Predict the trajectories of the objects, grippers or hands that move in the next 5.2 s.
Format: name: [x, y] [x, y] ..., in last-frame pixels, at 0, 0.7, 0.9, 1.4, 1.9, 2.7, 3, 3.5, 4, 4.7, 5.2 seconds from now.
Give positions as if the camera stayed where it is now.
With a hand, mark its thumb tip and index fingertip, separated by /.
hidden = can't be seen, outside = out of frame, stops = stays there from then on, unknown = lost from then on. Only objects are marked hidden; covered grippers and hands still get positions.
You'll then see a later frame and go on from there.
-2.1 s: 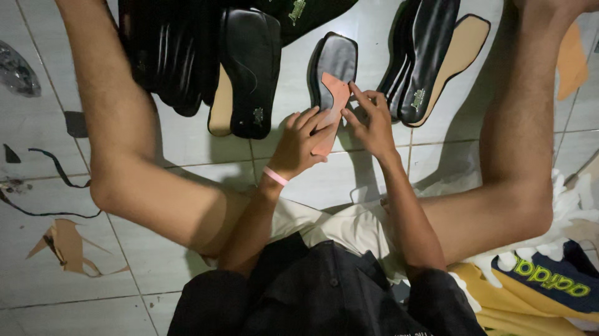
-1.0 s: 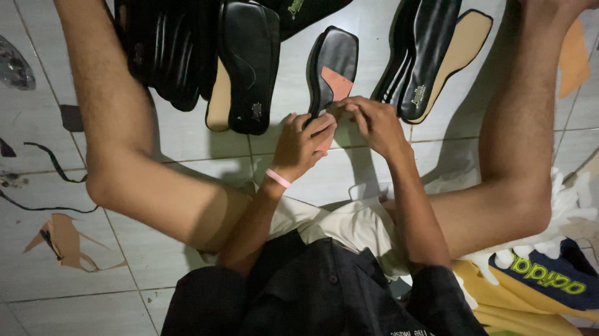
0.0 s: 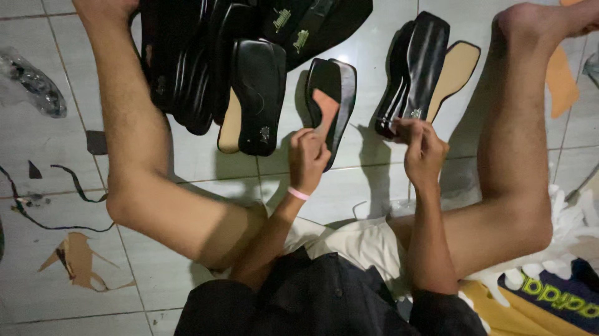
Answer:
orange paper template: [327, 119] [343, 131] [337, 133] [335, 130] [335, 130] [335, 130] [336, 129] [336, 129] [257, 106] [334, 121] [336, 129]
thin marking pen: [393, 122] [355, 132] hidden hidden hidden [339, 126] [336, 130] [360, 123] [385, 115] hidden hidden
black leather insole: [324, 105] [280, 98] stops
black leather insole: [346, 101] [346, 101] [346, 101] [346, 101] [346, 101] [346, 101] [346, 101] [335, 107] [263, 84] [266, 89] [266, 89]
left hand: [326, 145]/[313, 134] [334, 153]/[325, 132] [323, 178]/[331, 147] [327, 177]/[335, 144] [327, 175]/[339, 156] [327, 175]/[335, 148] [327, 174]/[335, 151] [340, 156]/[332, 146] [267, 125]/[255, 120] [322, 177]/[324, 132] [327, 170]/[331, 139]
right hand: [415, 122]/[403, 121] [364, 121]/[369, 113] [346, 131]/[356, 112] [344, 128]/[353, 106] [343, 129]/[351, 105] [352, 128]/[345, 125] [345, 133]/[340, 127] [374, 111]/[363, 104] [411, 118]/[400, 115] [343, 126]/[355, 96] [342, 138]/[354, 103]

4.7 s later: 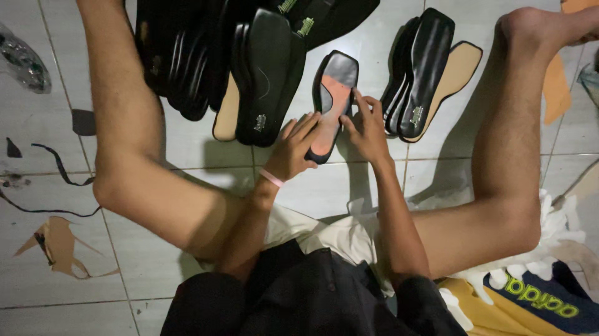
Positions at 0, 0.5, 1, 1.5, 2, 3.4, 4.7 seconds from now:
thin marking pen: hidden hidden hidden hidden [363, 118] [334, 119] [375, 120]
left hand: [317, 170]/[322, 124] [322, 163]/[328, 132] [318, 164]/[331, 149] [322, 157]/[332, 152] [324, 156]/[331, 153] [318, 158]/[325, 157] [337, 143]/[321, 121]
right hand: [341, 119]/[355, 89] [340, 131]/[354, 97] [338, 134]/[352, 101] [336, 133]/[352, 99] [380, 113]/[370, 116] [343, 122]/[338, 119] [392, 118]/[379, 114]

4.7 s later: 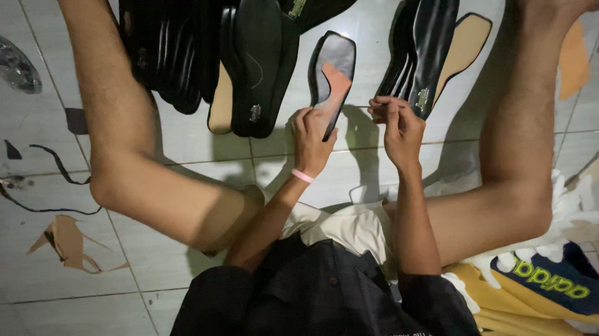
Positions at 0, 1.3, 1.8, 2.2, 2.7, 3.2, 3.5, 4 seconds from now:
orange paper template: [333, 99] [330, 107] [331, 110] stops
thin marking pen: [376, 105] hidden hidden hidden hidden [354, 105] [333, 111] hidden
black leather insole: [333, 86] [232, 72] stops
left hand: [338, 131]/[319, 109] [321, 155]/[329, 119] [320, 155]/[332, 128] [316, 155]/[330, 134] [317, 153]/[329, 144] [321, 150]/[328, 143] [322, 148]/[327, 142] [329, 155]/[326, 142]
right hand: [393, 102]/[380, 99] [336, 117]/[347, 82] [334, 119]/[348, 82] [331, 123]/[348, 84] [329, 124]/[347, 84] [367, 96]/[357, 97] [344, 113]/[337, 107] [342, 90]/[334, 81]

